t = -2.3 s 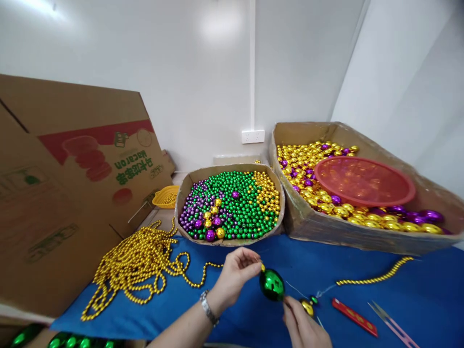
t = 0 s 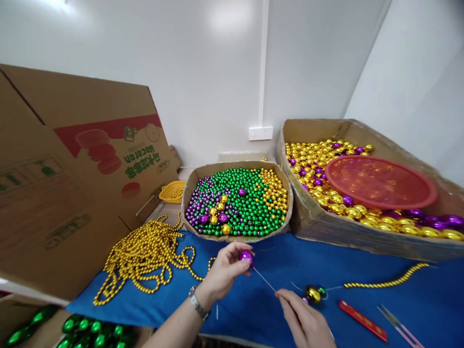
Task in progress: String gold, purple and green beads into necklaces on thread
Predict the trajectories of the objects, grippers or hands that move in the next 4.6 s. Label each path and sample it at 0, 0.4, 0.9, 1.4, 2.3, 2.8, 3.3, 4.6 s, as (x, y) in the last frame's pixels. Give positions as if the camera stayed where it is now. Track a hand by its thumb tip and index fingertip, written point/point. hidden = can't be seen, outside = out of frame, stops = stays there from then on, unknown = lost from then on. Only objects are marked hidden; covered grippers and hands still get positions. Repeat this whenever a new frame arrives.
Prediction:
long beading needle with thread: (265, 279) (264, 272) (272, 267) (270, 266) (270, 264) (271, 263) (269, 264) (270, 267)
medium purple bead: (246, 258) (265, 274) (280, 278) (279, 277) (280, 276) (280, 276) (278, 276) (275, 276)
small green bead: hidden hidden hidden hidden (252, 242) (271, 264) (269, 264) (266, 263)
medium gold bead: (226, 229) (226, 229) (226, 229) (226, 229) (226, 229) (226, 229) (227, 227) (256, 250)
left hand: (252, 262)/(251, 249) (255, 262)/(255, 250) (238, 221)/(240, 221) (238, 228)/(239, 228) (252, 241)/(255, 234) (252, 241)/(253, 233) (232, 229)/(231, 224) (260, 256)/(256, 238)
right hand: (286, 302)/(275, 293) (287, 301)/(277, 292) (296, 300)/(286, 288) (295, 300)/(285, 288) (296, 298)/(287, 287) (296, 299)/(286, 286) (295, 299)/(284, 287) (291, 298)/(281, 286)

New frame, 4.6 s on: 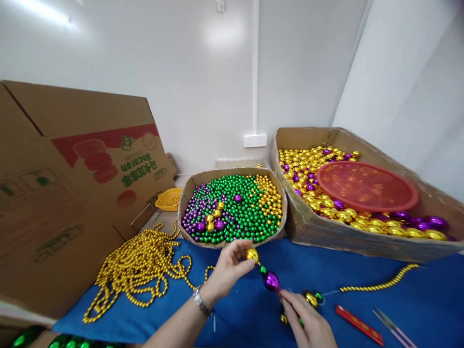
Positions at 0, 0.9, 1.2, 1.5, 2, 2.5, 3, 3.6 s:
medium purple bead: (271, 281) (271, 287) (275, 287) (278, 285) (275, 284) (274, 287) (272, 290) (269, 292)
small green bead: (262, 270) (262, 276) (268, 275) (271, 272) (267, 272) (264, 274) (261, 277) (260, 280)
medium gold bead: (252, 256) (252, 262) (260, 261) (263, 257) (259, 258) (254, 260) (252, 264) (251, 267)
small purple bead: hidden hidden hidden hidden (237, 227) (239, 242) (242, 244) (245, 256)
left hand: (255, 262)/(252, 244) (259, 269)/(252, 251) (242, 238)/(246, 233) (226, 222)/(230, 225) (235, 226)/(238, 223) (237, 238)/(241, 239) (240, 242)/(242, 239) (247, 258)/(245, 253)
right hand: (287, 304)/(278, 293) (283, 302)/(281, 290) (283, 298)/(284, 286) (287, 298)/(288, 285) (286, 299)/(285, 288) (284, 302)/(282, 290) (282, 304)/(280, 293) (278, 309)/(277, 298)

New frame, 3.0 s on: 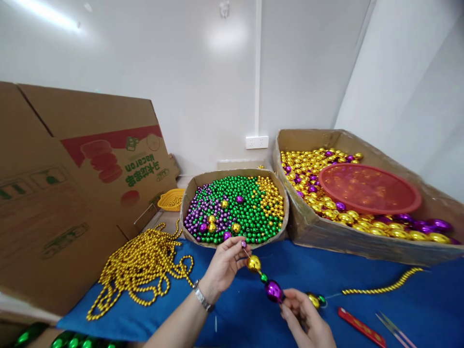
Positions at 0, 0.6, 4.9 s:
medium purple bead: (273, 291) (270, 293) (261, 264)
small green bead: (263, 277) (261, 281) (252, 264)
small purple bead: (244, 245) (247, 256) (246, 281)
left hand: (242, 242)/(244, 239) (250, 258)/(247, 253) outside

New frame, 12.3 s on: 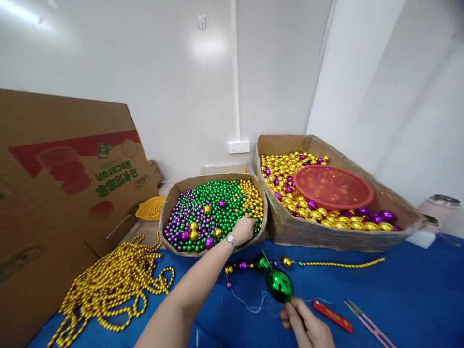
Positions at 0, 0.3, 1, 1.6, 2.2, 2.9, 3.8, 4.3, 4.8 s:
long beading needle with thread: (276, 276) (277, 272) (266, 281) (262, 293) (230, 263) (245, 288) (249, 280) (249, 283) (253, 288)
large green bead: (279, 285) (281, 282) (271, 291) (262, 295) (279, 287) (237, 304) stops
small gold bead: hidden (257, 224) (247, 254) (257, 287) (253, 298) (247, 316) stops
medium purple bead: (210, 243) (210, 243) (210, 243) (210, 243) (210, 243) (210, 243) (222, 251) (227, 260) (235, 270)
left hand: (252, 229)/(257, 228) (255, 224)/(257, 223) (246, 250)/(247, 247) (258, 281)/(259, 285) (225, 257)/(227, 261) (238, 266)/(236, 269) (220, 248)/(223, 238) (231, 261)/(233, 250) (241, 272)/(238, 261)
right hand: (286, 307)/(281, 307) (292, 305)/(285, 303) (288, 317)/(279, 308) (277, 305)/(274, 286) (282, 286)/(278, 274) (256, 301)/(247, 293) (270, 310)/(262, 301) (270, 312)/(262, 301) (271, 314)/(262, 303)

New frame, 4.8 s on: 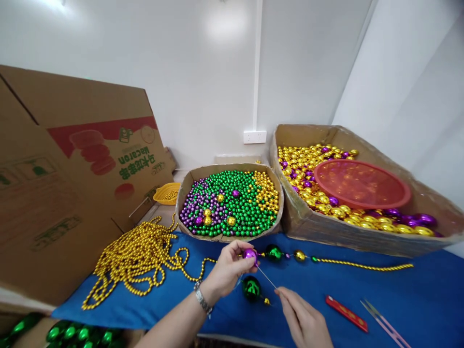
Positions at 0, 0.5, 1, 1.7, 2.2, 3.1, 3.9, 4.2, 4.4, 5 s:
long beading needle with thread: (265, 276) (266, 277) (265, 277) (263, 271) (264, 267) (262, 269) (264, 263) (263, 264) (263, 264) (262, 271)
medium purple bead: (249, 257) (250, 258) (250, 260) (263, 271) (270, 277) (266, 277) (271, 275) (272, 276) (272, 277) (267, 279)
small green bead: hidden hidden hidden hidden hidden (247, 251) (263, 262) (263, 264) (263, 264) (259, 268)
medium gold bead: (231, 221) (231, 221) (231, 221) (231, 221) (231, 221) (231, 221) (240, 239) (240, 240) (239, 240) (248, 253)
left hand: (256, 259)/(252, 249) (257, 264)/(252, 250) (256, 266)/(251, 251) (250, 256)/(250, 243) (225, 228)/(229, 226) (245, 246)/(248, 241) (245, 245)/(245, 228) (245, 248)/(243, 234) (244, 245)/(241, 233) (251, 259)/(251, 242)

